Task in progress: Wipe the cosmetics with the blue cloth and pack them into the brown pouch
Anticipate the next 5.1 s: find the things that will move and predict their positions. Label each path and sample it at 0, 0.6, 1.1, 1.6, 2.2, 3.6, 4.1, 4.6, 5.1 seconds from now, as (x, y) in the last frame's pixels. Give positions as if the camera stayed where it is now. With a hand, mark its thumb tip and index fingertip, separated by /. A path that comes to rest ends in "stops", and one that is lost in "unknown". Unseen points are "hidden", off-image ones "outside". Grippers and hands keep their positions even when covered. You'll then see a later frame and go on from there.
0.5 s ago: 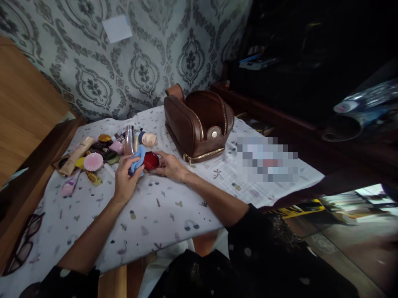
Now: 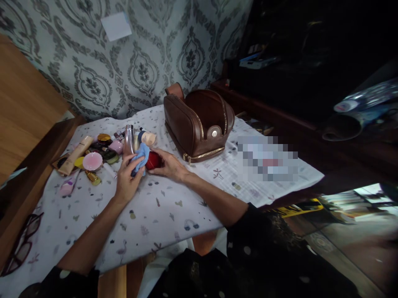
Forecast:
blue cloth: (141, 157) (139, 160) (138, 162) (140, 163) (142, 168) (140, 168) (142, 169) (139, 170) (138, 162)
left hand: (142, 165)/(144, 158) (141, 166)/(143, 156) (141, 165)/(142, 156) (144, 166)/(143, 158) (145, 167)/(143, 164) (142, 167)/(145, 161) (144, 169)/(147, 165) (141, 172)/(147, 173) (137, 168)/(142, 166)
right hand: (149, 172)/(148, 150) (149, 172)/(152, 156) (148, 172)/(157, 159) (150, 170)/(157, 154) (152, 170)/(155, 154) (149, 173)/(143, 157) stops

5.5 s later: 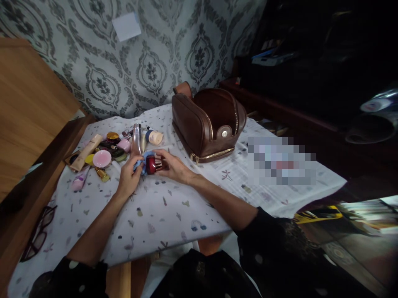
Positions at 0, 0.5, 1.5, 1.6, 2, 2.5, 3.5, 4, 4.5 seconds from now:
blue cloth: (143, 162) (142, 164) (142, 166) (142, 166) (145, 163) (156, 159) (157, 165) (148, 163) hidden
red jar with rose-gold lid: (154, 165) (155, 163) (158, 162) (159, 163) (159, 164) (166, 166) (162, 167) (159, 167) (192, 106)
left hand: (142, 164)/(145, 161) (144, 163)/(146, 161) (143, 162)/(145, 161) (143, 162)/(145, 161) (144, 163)/(147, 161) (158, 174)/(163, 171) (160, 173)/(162, 167) (150, 155)/(149, 155) (176, 127)/(177, 117)
right hand: (156, 174)/(152, 152) (155, 172)/(158, 158) (155, 174)/(155, 157) (154, 174)/(156, 158) (155, 174)/(154, 159) (155, 174)/(160, 167) (156, 177)/(155, 161) (154, 179)/(154, 163) (183, 115)/(189, 98)

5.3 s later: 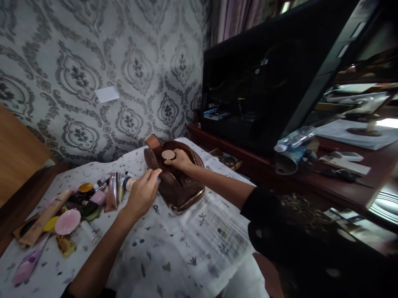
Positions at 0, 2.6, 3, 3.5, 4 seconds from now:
blue cloth: hidden (155, 177) (153, 185) (148, 194) (137, 211)
left hand: (158, 179)/(161, 171) (157, 177)/(160, 165) (159, 175)/(161, 157) (155, 188)/(152, 174) (138, 214)/(140, 206)

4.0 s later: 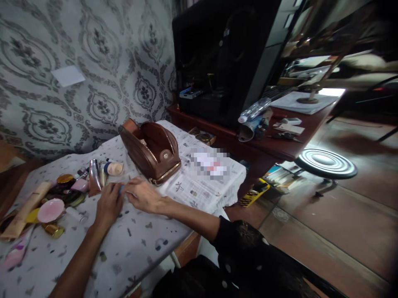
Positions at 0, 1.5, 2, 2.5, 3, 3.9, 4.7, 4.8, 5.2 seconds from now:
blue cloth: (120, 190) hidden (109, 184) hidden hidden (83, 185) (112, 188) stops
small red jar with gold lid: (65, 180) (65, 180) (65, 180) (67, 180) (69, 180) (95, 180) (120, 189) stops
shiny silver-pink tube: (95, 177) (94, 175) (112, 170) stops
left hand: (122, 192)/(123, 185) (93, 189)/(93, 175) (106, 190)/(113, 176) (73, 180)/(76, 169) (69, 182)/(72, 177) (96, 182)/(92, 172) (116, 193)/(115, 181) (115, 192)/(113, 180) (115, 191)/(114, 184)
right hand: (126, 194)/(119, 195) (125, 181)/(122, 180) (125, 179)/(122, 180) (127, 178)/(123, 174) (125, 182)/(120, 175) (116, 185)/(114, 173) (116, 198)/(113, 188) stops

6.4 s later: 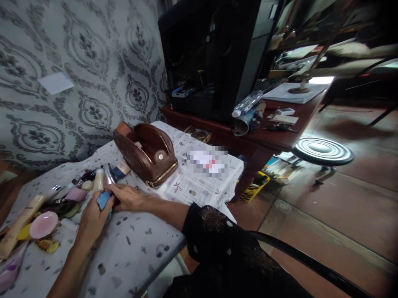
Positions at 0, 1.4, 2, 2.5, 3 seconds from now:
blue cloth: (103, 199) (97, 207) (98, 208) (105, 202) (106, 205)
left hand: (112, 197)/(108, 194) (101, 197)/(101, 202) (102, 199)/(103, 200) (116, 204)/(109, 187) (117, 207)/(108, 194)
right hand: (111, 210)/(102, 194) (108, 219)/(103, 197) (111, 219)/(106, 199) (109, 209)/(110, 197) (108, 206)/(107, 193)

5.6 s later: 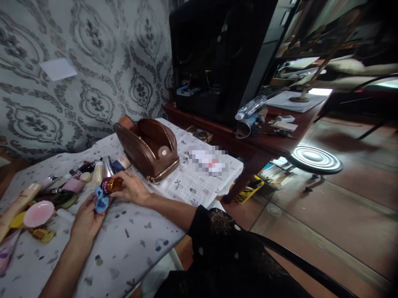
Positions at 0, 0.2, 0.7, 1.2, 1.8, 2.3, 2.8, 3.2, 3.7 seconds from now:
small red jar with gold lid: (113, 185) (115, 183) (118, 189) (111, 196) (108, 185) (110, 184) (114, 183) stops
right hand: (109, 196)/(111, 180) (112, 194)/(115, 177) (111, 199)/(111, 184) (106, 208)/(102, 190) (108, 186)/(111, 175) (107, 193)/(110, 177) (108, 194)/(110, 179) (110, 194)/(112, 181) (111, 192)/(114, 179)

